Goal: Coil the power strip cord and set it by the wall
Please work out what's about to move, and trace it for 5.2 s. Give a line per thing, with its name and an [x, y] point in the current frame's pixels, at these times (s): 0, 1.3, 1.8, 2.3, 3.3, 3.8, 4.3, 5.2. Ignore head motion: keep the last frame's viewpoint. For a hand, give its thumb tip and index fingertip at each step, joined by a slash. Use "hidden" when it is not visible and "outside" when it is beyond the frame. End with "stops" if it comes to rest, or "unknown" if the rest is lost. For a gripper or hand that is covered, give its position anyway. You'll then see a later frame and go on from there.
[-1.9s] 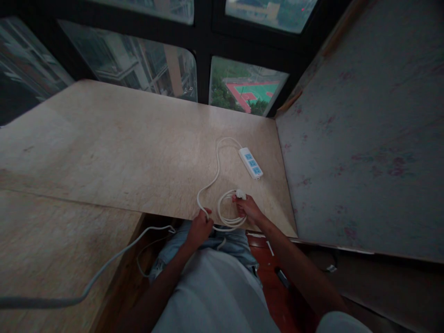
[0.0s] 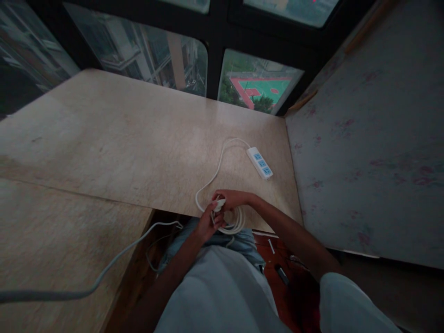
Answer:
left hand: [217, 201]/[217, 215] [208, 204]/[217, 199] [206, 202]/[213, 197] [216, 207]/[217, 208] [226, 217]/[226, 211] [216, 199]/[218, 195] [214, 204]/[218, 201] [219, 214]/[219, 210]
right hand: [221, 214]/[213, 204] [236, 186]/[234, 191] [240, 189]/[246, 199] [245, 189]/[249, 201] [243, 192]/[244, 196] [244, 181]/[244, 183] [235, 190]/[234, 192] [239, 181]/[241, 188]

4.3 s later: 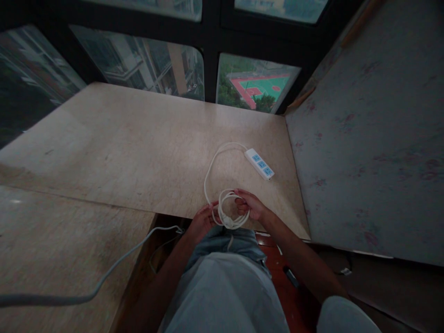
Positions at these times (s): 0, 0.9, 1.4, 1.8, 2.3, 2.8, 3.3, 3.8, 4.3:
left hand: [215, 207]/[219, 203] [220, 216]/[220, 213] [226, 221]/[227, 216] [212, 201]/[220, 200] [208, 195]/[219, 210] [202, 194]/[214, 204] [205, 193]/[224, 197] [212, 191]/[219, 207] [209, 193]/[214, 210]
right hand: [235, 192]/[234, 194] [239, 183]/[242, 190] [239, 187]/[239, 190] [229, 190]/[230, 193] [213, 198]/[220, 201] [231, 194]/[228, 195] [235, 196]/[236, 203] [234, 197]/[234, 200] [232, 197]/[233, 199]

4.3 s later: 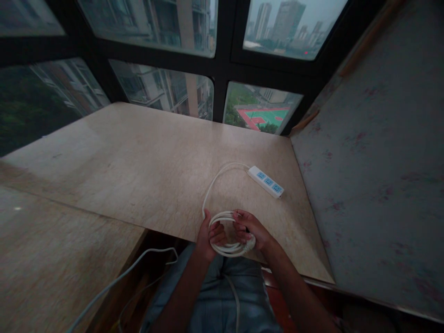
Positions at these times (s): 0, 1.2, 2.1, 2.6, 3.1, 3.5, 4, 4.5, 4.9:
white power strip with cord: [266, 182] [264, 183] [262, 183] [260, 183] [261, 182] [262, 182] [258, 184] stops
left hand: [208, 210]/[212, 230] [205, 210]/[218, 214] [205, 207]/[219, 220] [198, 210]/[206, 226] [204, 211]/[217, 215] [221, 214]/[227, 225] [205, 207]/[210, 226] [210, 210]/[221, 211] [218, 208]/[226, 219]
right hand: [234, 215]/[234, 218] [237, 213]/[240, 216] [219, 224]/[210, 216] [225, 205]/[219, 205] [234, 205]/[236, 212] [222, 217]/[223, 219] [232, 205]/[227, 207] [227, 205]/[231, 210] [216, 223]/[217, 220]

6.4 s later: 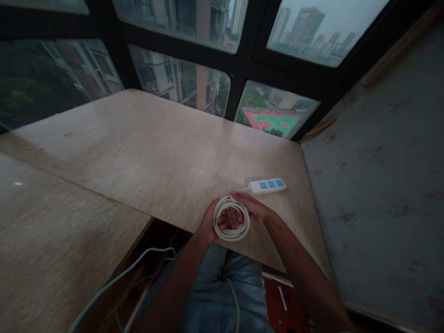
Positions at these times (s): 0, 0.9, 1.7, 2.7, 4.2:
white power strip with cord: [267, 186] [265, 186] [263, 187] [262, 187] [258, 188]
left hand: [220, 200]/[224, 212] [213, 201]/[216, 210] [214, 201]/[217, 213] [221, 196]/[233, 211] [220, 209]/[233, 208]
right hand: [230, 193]/[228, 205] [243, 197]/[241, 193] [230, 201]/[233, 203] [226, 217]/[225, 208] [234, 195]/[236, 202]

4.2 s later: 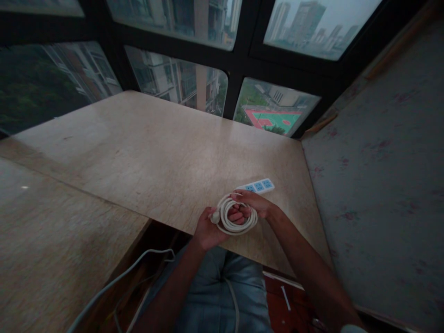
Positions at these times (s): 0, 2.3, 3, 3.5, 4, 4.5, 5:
white power strip with cord: [256, 188] [304, 208] [318, 231] [318, 232] [321, 240] stops
right hand: [232, 196]/[234, 202] [303, 212]/[308, 205] [316, 238]/[322, 233] [310, 239]/[317, 231] [285, 227]/[282, 222] [236, 204]/[235, 219] [237, 206]/[237, 222]

